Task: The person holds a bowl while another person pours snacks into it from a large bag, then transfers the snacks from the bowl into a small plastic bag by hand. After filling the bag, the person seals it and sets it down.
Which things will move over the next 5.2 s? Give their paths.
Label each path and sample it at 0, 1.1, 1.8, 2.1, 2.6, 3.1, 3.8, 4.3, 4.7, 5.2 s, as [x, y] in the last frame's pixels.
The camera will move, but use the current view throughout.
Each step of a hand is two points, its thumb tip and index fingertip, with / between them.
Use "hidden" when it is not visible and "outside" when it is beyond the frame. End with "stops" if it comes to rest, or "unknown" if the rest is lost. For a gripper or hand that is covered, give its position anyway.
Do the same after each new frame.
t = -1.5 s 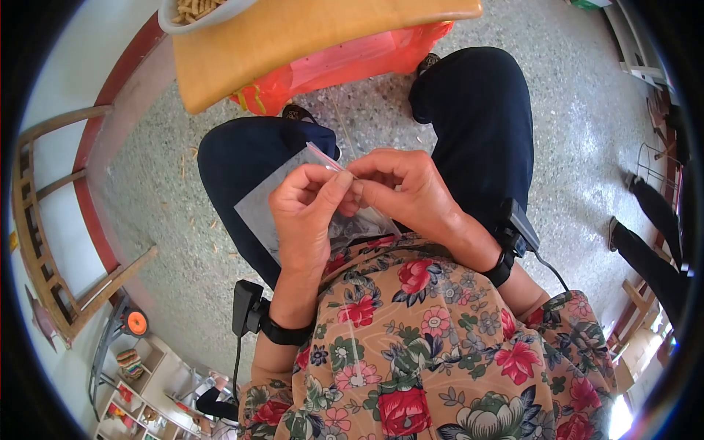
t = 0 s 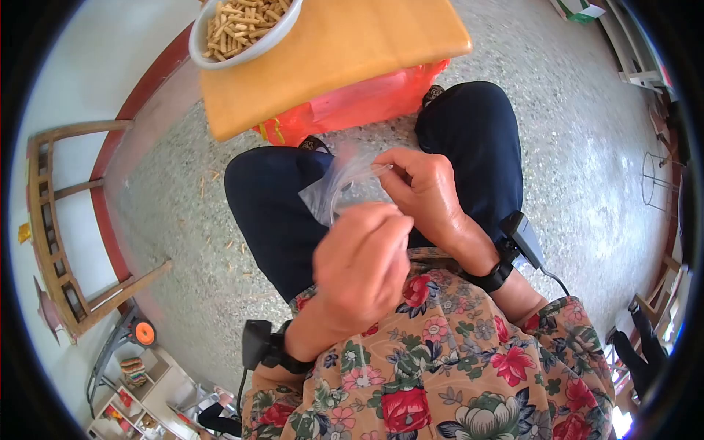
clear zip-top plastic bag: [347, 189] [386, 174] [372, 83] outside outside outside outside outside outside outside
left hand: [389, 234]/[393, 208] [395, 199]/[399, 174] [382, 138]/[394, 107] [208, 40]/[209, 31] [238, 23]/[245, 3] [234, 23]/[232, 12] outside outside [302, 2]/outside outside
right hand: [385, 172]/[382, 166] [388, 186]/[385, 177] [414, 82]/[422, 84] outside outside outside outside outside outside outside

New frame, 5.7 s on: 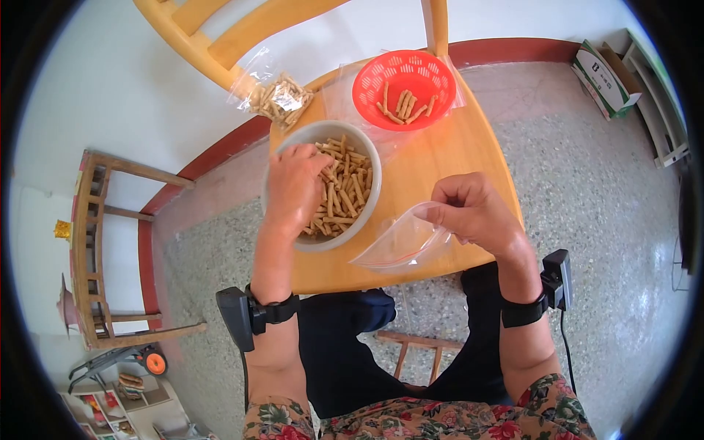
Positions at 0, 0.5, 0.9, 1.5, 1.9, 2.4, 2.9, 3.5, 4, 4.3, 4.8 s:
clear zip-top plastic bag: [405, 240] [391, 241] [389, 244] [390, 247] [393, 247] [408, 245] [406, 244] [396, 240] [395, 244] [400, 244] [407, 237]
tan snack stick: hidden hidden hidden [325, 210] [316, 210] [395, 239] hidden hidden hidden hidden hidden
tan snack stick: hidden hidden hidden hidden hidden hidden hidden [326, 190] [328, 227] [346, 231] hidden
left hand: [312, 180]/[327, 163] [315, 185]/[325, 173] [315, 197]/[321, 187] [315, 212]/[322, 201] [298, 212]/[313, 209] [387, 247]/[385, 237] [303, 201]/[304, 193] [327, 202]/[327, 186] [318, 224]/[331, 210] [348, 232]/[353, 219] [392, 239]/[385, 224]
right hand: [418, 210]/[446, 224] [402, 210]/[429, 226] [402, 210]/[427, 226] [405, 213]/[431, 231] [405, 214]/[430, 230] [402, 213]/[430, 231] [414, 215]/[444, 225] [405, 213]/[432, 223] [405, 218]/[435, 227] [408, 217]/[436, 227] [409, 207]/[434, 222]

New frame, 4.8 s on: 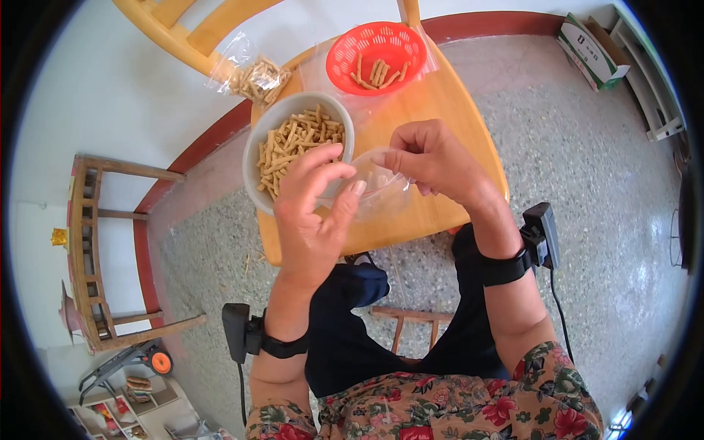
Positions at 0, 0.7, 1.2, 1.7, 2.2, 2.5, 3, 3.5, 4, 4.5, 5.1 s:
clear zip-top plastic bag: [376, 187] [386, 171] [380, 202] [374, 198] [366, 213] [353, 255] [360, 326] [363, 308] [367, 287] [360, 296] [365, 293]
tan snack stick: hidden hidden hidden hidden [260, 184] [255, 269] [285, 344] [337, 316] hidden hidden hidden
left hand: [360, 188]/[351, 173] [339, 196]/[340, 184] [267, 171]/[263, 162] [281, 174]/[281, 161] [256, 191]/[255, 185] [250, 276]/[254, 262] [291, 354]/[284, 335] [336, 320]/[328, 318] [346, 297]/[342, 291] [263, 226]/[258, 217] [294, 188]/[291, 172]
right hand: [375, 156]/[404, 172] [408, 136]/[423, 139] [394, 164]/[389, 158] [385, 162]/[386, 158] [374, 172]/[383, 178] [367, 209]/[381, 219] [365, 293]/[375, 293] [356, 286]/[368, 289] [362, 269]/[363, 268] [368, 271]/[368, 274] [371, 270]/[371, 272]

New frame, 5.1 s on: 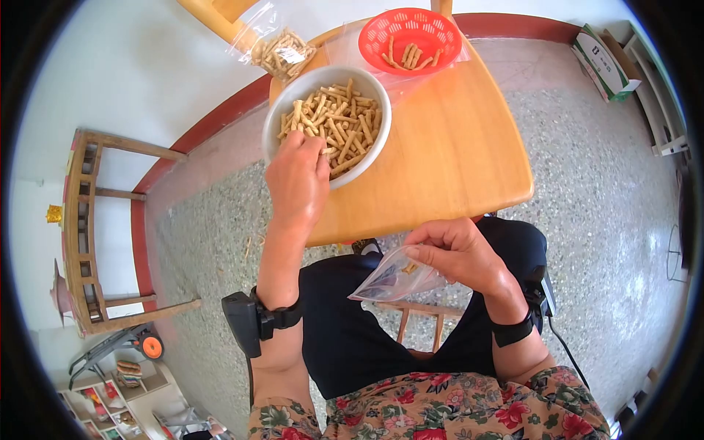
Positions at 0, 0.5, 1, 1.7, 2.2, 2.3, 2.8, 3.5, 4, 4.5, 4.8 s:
clear zip-top plastic bag: [400, 276] [399, 277] [402, 273] [410, 270] [412, 261] [412, 262] [410, 263] [380, 278] [394, 272] [424, 210] [423, 184]
tan snack stick: hidden [315, 196] [372, 269] hidden hidden hidden hidden hidden hidden hidden hidden
left hand: [323, 161]/[322, 144] [305, 200]/[301, 189] [369, 270]/[362, 257] [389, 270]/[385, 267] [383, 279]/[381, 279] [381, 286]/[376, 284] outside outside outside [287, 190]/[284, 189] [318, 142]/[326, 134]
right hand: [409, 251]/[407, 253] [409, 252]/[405, 255] [404, 249]/[404, 254] [405, 248]/[402, 248] [424, 233]/[419, 235] [433, 227]/[426, 228] [432, 232]/[422, 227] [394, 247]/[388, 243] [414, 240]/[409, 238] [461, 161]/[445, 150] [453, 144]/[442, 138]

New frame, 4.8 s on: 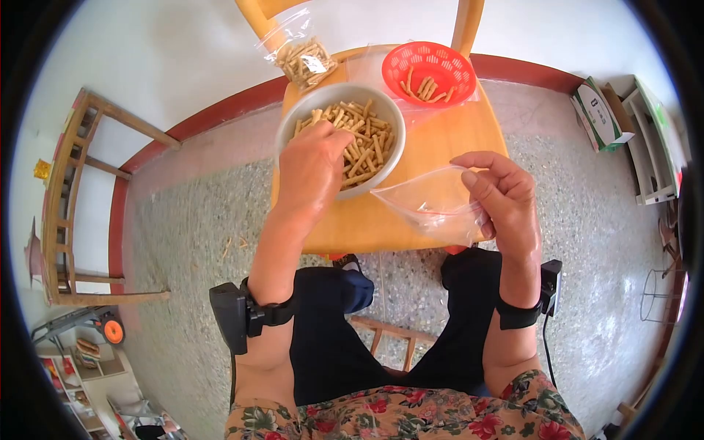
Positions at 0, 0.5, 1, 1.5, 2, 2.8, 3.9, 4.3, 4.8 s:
clear zip-top plastic bag: [436, 205] [431, 208] [427, 211] [421, 221] [426, 227] [453, 210] [446, 207] [438, 216] [444, 221]
tan snack stick: hidden hidden hidden [360, 180] [389, 219] hidden hidden hidden hidden
thick twisted snack stick: hidden hidden hidden hidden hidden hidden hidden [349, 148] [357, 172]
left hand: [338, 152]/[348, 146] [340, 153]/[348, 151] [340, 159]/[346, 148] [362, 191]/[364, 172] [394, 236]/[389, 213] [304, 167]/[300, 159] [313, 141]/[315, 130] [348, 160]/[352, 133] [353, 180]/[364, 157]

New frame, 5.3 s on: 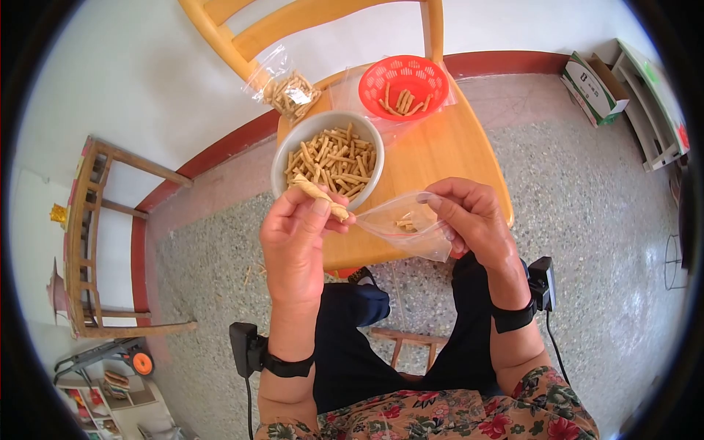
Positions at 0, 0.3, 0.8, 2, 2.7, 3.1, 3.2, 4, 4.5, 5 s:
clear zip-top plastic bag: [408, 224] [406, 224] [425, 231] [416, 215] [420, 200] [415, 206] [412, 210] stops
thick twisted snack stick: [321, 197] [326, 200] [419, 218] hidden hidden hidden hidden hidden hidden hidden
long tan snack stick: hidden hidden hidden hidden hidden hidden hidden [311, 174] [319, 184] [359, 204]
left hand: [323, 203]/[324, 189] [335, 210]/[328, 189] [404, 229]/[410, 215] [359, 226]/[361, 215] [312, 212]/[311, 208] [295, 199]/[294, 195] [299, 197]/[298, 192] [305, 172]/[306, 173] [302, 182]/[309, 169] [357, 210]/[346, 194]
right hand: [433, 199]/[421, 203] [430, 199]/[421, 200] [425, 206]/[417, 206] [454, 186]/[444, 186] [459, 169]/[449, 172] [450, 174]/[441, 177] [444, 180]/[437, 184] [436, 185]/[429, 190] [433, 189]/[425, 194] [430, 193]/[425, 196]

